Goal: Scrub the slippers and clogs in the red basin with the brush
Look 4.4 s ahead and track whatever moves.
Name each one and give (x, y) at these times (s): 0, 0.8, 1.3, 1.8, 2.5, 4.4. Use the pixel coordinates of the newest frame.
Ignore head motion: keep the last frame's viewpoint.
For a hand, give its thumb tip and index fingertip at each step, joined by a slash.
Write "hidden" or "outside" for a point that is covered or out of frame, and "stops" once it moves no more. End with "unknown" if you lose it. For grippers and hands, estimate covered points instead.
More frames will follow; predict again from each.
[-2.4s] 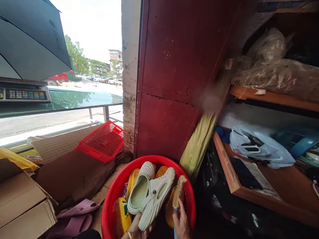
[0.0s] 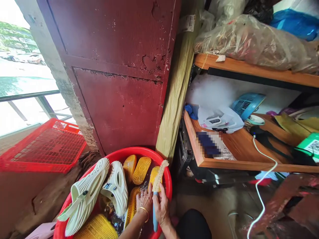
scrub brush with blue handle: (158, 185) (156, 182) (142, 199) (139, 193) (148, 193) (135, 208)
yellow cartoon slipper with teal insole: (154, 178) (143, 180) (131, 214) (122, 211) (130, 204) (106, 204)
left hand: (150, 199)/(150, 188) (139, 185)/(140, 183) (135, 206)/(134, 199) (121, 206)/(125, 204) (128, 203)/(134, 204) (101, 183)/(119, 182)
right hand: (156, 194)/(158, 183) (154, 195)/(156, 182) (146, 225)/(141, 207) (145, 217)/(138, 200) (150, 207)/(146, 195) (145, 222)/(134, 210)

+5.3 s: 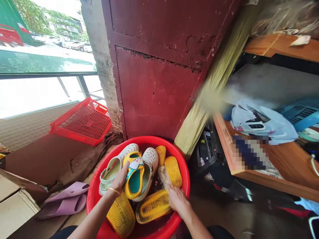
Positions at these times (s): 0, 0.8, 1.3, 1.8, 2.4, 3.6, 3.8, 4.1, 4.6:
scrub brush with blue handle: (165, 179) (157, 180) (167, 176) (167, 179) (167, 180) (168, 171) (168, 170) (176, 169) (155, 170)
yellow cartoon slipper with teal insole: (134, 175) (153, 204) (153, 207) (155, 196) (151, 191) (137, 169) stops
yellow slipper with blue insole: (154, 206) (154, 206) (154, 206) (154, 206) (154, 206) (154, 206) (168, 199) (163, 196) (148, 193)
left hand: (130, 162)/(133, 161) (152, 186)/(150, 190) (150, 186)/(149, 185) (146, 205)/(149, 187) (146, 186)/(146, 181) (163, 226)/(158, 193) (160, 221)/(155, 190) (158, 198)/(156, 182) (150, 191)/(152, 182)
right hand: (172, 198)/(165, 188) (167, 199)/(161, 185) (172, 194)/(168, 180) (173, 194)/(170, 180) (170, 198)/(165, 183) (173, 186)/(169, 172) (173, 187)/(169, 174) (178, 184)/(175, 170) (162, 192)/(157, 178)

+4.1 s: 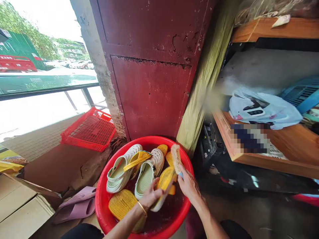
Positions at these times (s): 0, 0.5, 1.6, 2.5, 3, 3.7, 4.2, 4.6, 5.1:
scrub brush with blue handle: (177, 163) (156, 164) (162, 156) (165, 159) (147, 168) (172, 162) (175, 171) (171, 169) (165, 166)
off-white clog: (149, 173) (149, 173) (149, 173) (149, 173) (149, 173) (149, 173) (159, 174) (166, 175) (154, 177)
yellow slipper with blue insole: (164, 187) (147, 183) (152, 176) (136, 173) (147, 180) (158, 150) stops
left hand: (161, 192)/(159, 178) (152, 184)/(154, 177) (145, 194)/(149, 183) (135, 172)/(142, 170) (147, 193)/(145, 198) (141, 166)/(138, 159) unknown
right hand: (180, 177)/(177, 164) (164, 185)/(158, 172) (170, 177)/(164, 167) (170, 177)/(165, 167) (158, 185)/(153, 176) (172, 176)/(177, 161) (174, 189)/(173, 179) unknown

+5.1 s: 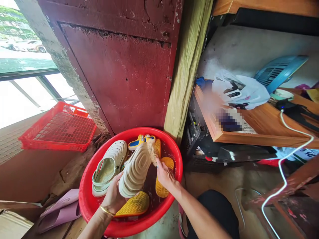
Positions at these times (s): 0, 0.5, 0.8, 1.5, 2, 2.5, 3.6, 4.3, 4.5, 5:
scrub brush with blue handle: (154, 155) (148, 157) (146, 159) (160, 154) (137, 169) (158, 157) (155, 155) (137, 168) (161, 152) (147, 154)
off-white clog: (136, 170) (138, 172) (140, 173) (140, 173) (140, 170) (141, 175) (140, 172) (141, 168) (136, 168) (127, 172)
left hand: (129, 174)/(136, 170) (126, 176)/(135, 172) (127, 181)/(132, 175) (136, 193)/(137, 180) (136, 193)/(139, 178) (135, 184)/(131, 174) (132, 188)/(129, 171) (130, 190)/(130, 173) (125, 187)/(126, 171) (112, 187)/(116, 174)
right hand: (159, 172)/(153, 160) (156, 177)/(148, 165) (158, 176)/(149, 165) (162, 168)/(161, 157) (149, 184)/(143, 170) (160, 171)/(158, 160) (162, 173)/(157, 161) (154, 178)/(147, 166) (161, 168)/(157, 157) (154, 171)/(152, 159)

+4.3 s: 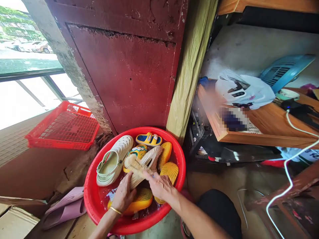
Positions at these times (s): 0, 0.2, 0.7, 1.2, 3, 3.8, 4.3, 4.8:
scrub brush with blue handle: (139, 168) (163, 153) (149, 154) (156, 153) (158, 160) (141, 164) (124, 185) (162, 160)
off-white clog: (146, 167) (140, 168) (129, 172) hidden (140, 174) (138, 171) (138, 168) (138, 165)
left hand: (132, 189)/(132, 173) (128, 187)/(128, 171) (115, 187)/(119, 173) unknown
right hand: (156, 178)/(149, 166) (163, 168)/(160, 157) (156, 171)/(154, 159) (161, 169)/(157, 158) (161, 179)/(158, 165) (152, 186)/(145, 170) (145, 195)/(133, 184) (166, 173)/(163, 163)

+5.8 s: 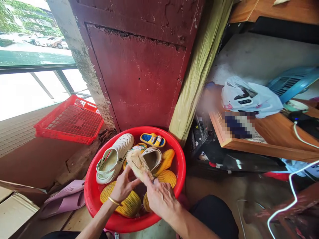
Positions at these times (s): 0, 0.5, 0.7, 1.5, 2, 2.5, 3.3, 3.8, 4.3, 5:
scrub brush with blue handle: (141, 167) (139, 167) (152, 161) (154, 176) (151, 180) (152, 193) (161, 159) (162, 157) (163, 158) (144, 167)
off-white clog: (150, 161) (149, 162) (147, 170) (147, 165) (145, 164) (144, 166) (146, 170) (148, 170) (145, 171) (142, 175)
left hand: (143, 179)/(139, 165) (143, 181)/(140, 168) (143, 189)/(140, 170) (144, 184)/(140, 168) (140, 175)/(136, 168) (141, 175)/(139, 168) (139, 192)/(141, 176) (142, 192)/(137, 170) (133, 195)/(135, 172) (134, 189)/(137, 172)
right hand: (153, 191)/(145, 172) (152, 190)/(144, 174) (160, 180)/(155, 165) (154, 172)/(151, 168) (157, 193)/(153, 192) (161, 207)/(157, 205) (169, 173)/(163, 164) (168, 173)/(161, 165) (168, 170)/(164, 163) (156, 185)/(148, 171)

